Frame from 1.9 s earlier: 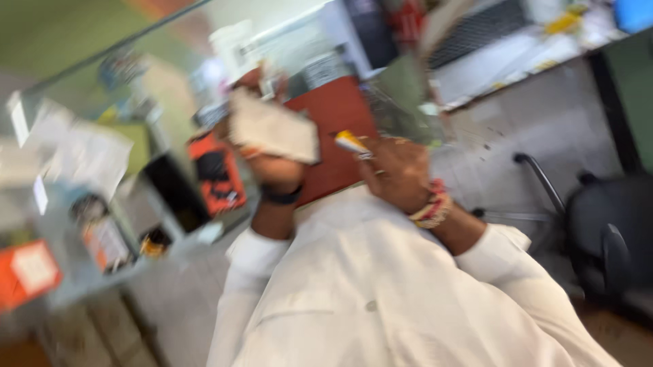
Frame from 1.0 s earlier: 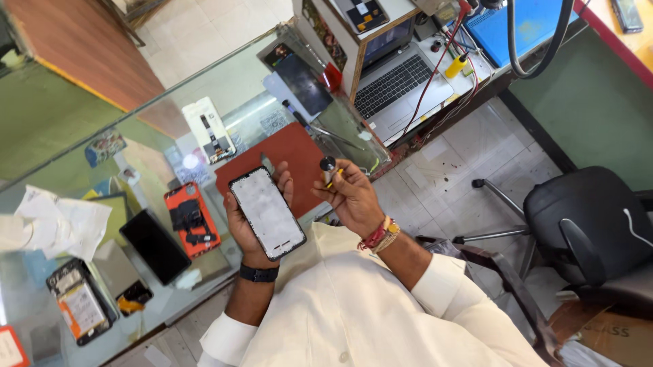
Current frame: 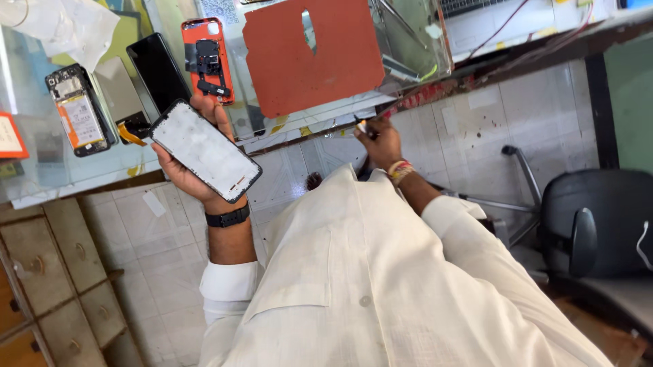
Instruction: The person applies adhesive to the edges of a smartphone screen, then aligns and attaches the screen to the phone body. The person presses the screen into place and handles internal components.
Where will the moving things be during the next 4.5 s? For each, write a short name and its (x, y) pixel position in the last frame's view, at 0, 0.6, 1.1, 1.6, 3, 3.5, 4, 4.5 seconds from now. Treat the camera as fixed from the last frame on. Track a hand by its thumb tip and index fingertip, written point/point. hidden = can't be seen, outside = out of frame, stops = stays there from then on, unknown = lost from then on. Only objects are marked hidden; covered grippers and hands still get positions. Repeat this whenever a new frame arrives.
phone body frame with white inner plate: (205, 152) (244, 144) (234, 92) (278, 67) (255, 67) (250, 68) (251, 66) (258, 62)
left hand: (153, 145)/(183, 107) (195, 138)/(231, 97) (189, 75)/(224, 46) (238, 40)/(271, 21) (213, 56)/(241, 27) (207, 58)/(233, 26) (208, 57)/(235, 26) (212, 58)/(239, 20)
right hand: (356, 133)/(365, 126) (353, 114)/(356, 100) (383, 118)/(394, 110) (409, 158)/(415, 164) (414, 122)/(420, 132) (402, 140)/(403, 143) (388, 133)/(398, 136) (378, 140)/(372, 128)

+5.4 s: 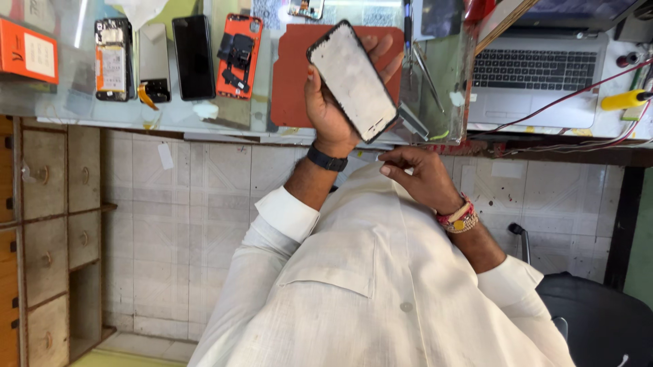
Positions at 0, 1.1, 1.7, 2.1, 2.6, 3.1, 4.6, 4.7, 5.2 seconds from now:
phone body frame with white inner plate: (352, 81) (331, 95) (291, 108) (281, 122) (284, 122) (282, 121) (281, 118) (281, 117) (285, 114)
left hand: (307, 69)/(352, 37) (287, 85)/(324, 47) (247, 101)/(276, 66) (242, 117)/(264, 83) (243, 117)/(268, 83) (240, 115)/(266, 81) (240, 111)/(265, 76) (240, 110)/(266, 75) (245, 105)/(271, 73)
right hand: (383, 170)/(381, 158) (422, 141)/(427, 150) (490, 76)/(504, 81) (462, 72)/(461, 66) (459, 81)/(461, 76) (560, 8)/outside outside outside (496, 5)/outside

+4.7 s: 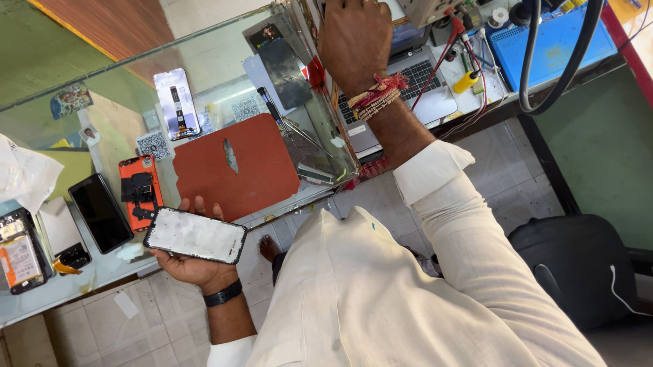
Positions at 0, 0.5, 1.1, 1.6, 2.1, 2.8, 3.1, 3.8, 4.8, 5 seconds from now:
phone body frame with white inner plate: (195, 236) (197, 232) (200, 230) (201, 226) (215, 219) (216, 216) (221, 218) (222, 219) (224, 218) (225, 215)
replacement phone screen with flex cable: hidden (278, 65) (275, 165) (289, 169) (286, 159) (272, 169) (271, 171) (277, 172) (261, 160) (256, 154)
left hand: (152, 251)/(165, 208) (154, 245)/(168, 205) (153, 243)/(168, 201) (154, 240)/(171, 201) (166, 227)/(188, 187) (167, 225)/(192, 184) (172, 224)/(197, 185) (173, 224)/(201, 184) (177, 226)/(205, 185) (180, 221)/(205, 182)
right hand: (325, 20)/(339, 3) (301, 90)/(297, 83) (300, 171)/(288, 153) (318, 178)/(284, 165) (312, 151)/(282, 161) (306, 160)/(277, 170) (301, 159)/(272, 170) (292, 176)/(276, 174) (329, 133)/(289, 145) (328, 127)/(289, 140)

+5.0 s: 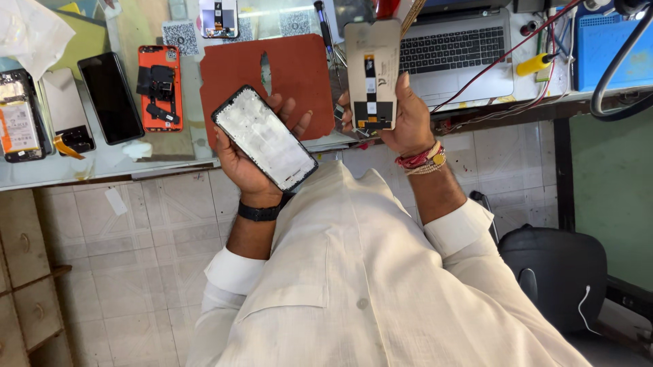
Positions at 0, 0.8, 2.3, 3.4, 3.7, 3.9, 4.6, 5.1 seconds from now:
phone body frame with white inner plate: (264, 139) (236, 152) (279, 136) (280, 138) (264, 138) (246, 144) (210, 113) (221, 99)
replacement phone screen with flex cable: (372, 75) (339, 100) (329, 96) (330, 95) (346, 88) (372, 82) (365, 69) (362, 93)
left hand: (215, 131)/(252, 95) (185, 150)/(214, 109) (232, 123)/(280, 93) (228, 123)/(275, 88) (211, 132)/(253, 92) (194, 145)/(220, 96) (154, 104)/(202, 66) (163, 79)/(215, 51)
right hand: (409, 73)/(356, 75) (367, 105)/(332, 99) (339, 129)/(319, 98) (337, 135)/(321, 90) (373, 100)/(340, 96) (375, 115)/(362, 98) (356, 123)/(349, 54) (340, 150)/(351, 85)

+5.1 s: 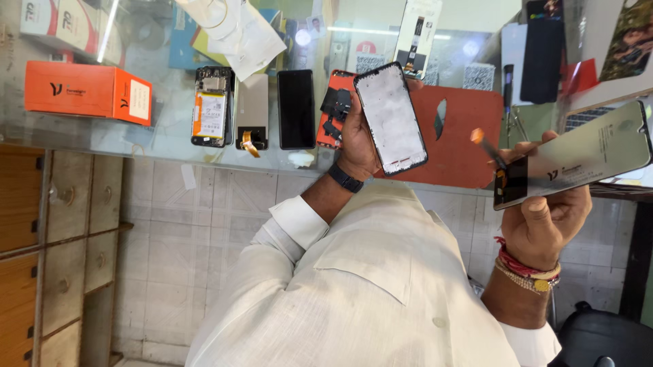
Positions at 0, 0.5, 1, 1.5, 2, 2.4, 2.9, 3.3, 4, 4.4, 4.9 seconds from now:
phone body frame with white inner plate: (391, 118) (396, 111) (400, 110) (410, 100) (403, 105) (402, 101) (404, 107) (396, 109) stops
replacement phone screen with flex cable: (573, 156) (578, 144) (581, 137) (581, 136) (537, 136) (548, 145) (529, 133) (513, 130) (481, 135) (473, 138) (471, 141)
left hand: (351, 91)/(400, 77) (357, 79)/(412, 70) (363, 81)/(412, 67) (372, 95)/(407, 57) (372, 100)/(394, 59) (370, 94)/(395, 57) (371, 107)/(398, 64) (365, 106)/(389, 69) (362, 111)/(381, 77) (364, 111)/(382, 80) (367, 113)/(384, 82)
right hand: (538, 200)/(548, 143) (545, 190)/(551, 132) (544, 183)/(550, 127) (544, 177)/(557, 121) (511, 174)/(524, 121) (566, 182)/(523, 126) (511, 171)/(504, 138) (492, 170)/(500, 122) (453, 175)/(484, 128) (445, 180)/(479, 131) (444, 182)/(479, 133)

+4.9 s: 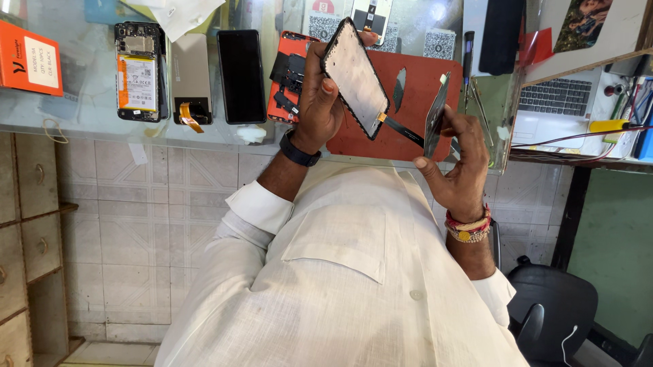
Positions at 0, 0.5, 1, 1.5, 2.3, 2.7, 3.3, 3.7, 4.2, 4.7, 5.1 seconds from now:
phone body frame with white inner plate: (355, 80) (358, 79) (382, 88) (402, 98) (405, 102) (410, 97) (421, 97) (416, 101) stops
replacement phone screen with flex cable: (437, 115) (431, 118) (446, 106) (438, 108) (427, 102) (443, 99) (445, 99) (441, 100) (434, 97) (430, 100) (430, 102)
left hand: (327, 84)/(345, 46) (333, 87)/(350, 45) (365, 98)/(381, 61) (390, 104)/(404, 72) (393, 96)/(406, 75) (402, 82)/(414, 63) (421, 66)/(429, 69) (418, 70)/(426, 67) (405, 73)/(419, 68) (405, 74)/(418, 71) (406, 78)/(418, 75)
right hand: (409, 159)/(446, 107) (405, 162)/(442, 108) (425, 146)/(444, 104) (419, 141)/(440, 102) (412, 135)/(432, 99) (446, 116)/(438, 106) (465, 102)/(448, 107) (455, 106)/(441, 117) (419, 124)/(436, 97) (416, 124)/(433, 99) (415, 126)/(432, 101)

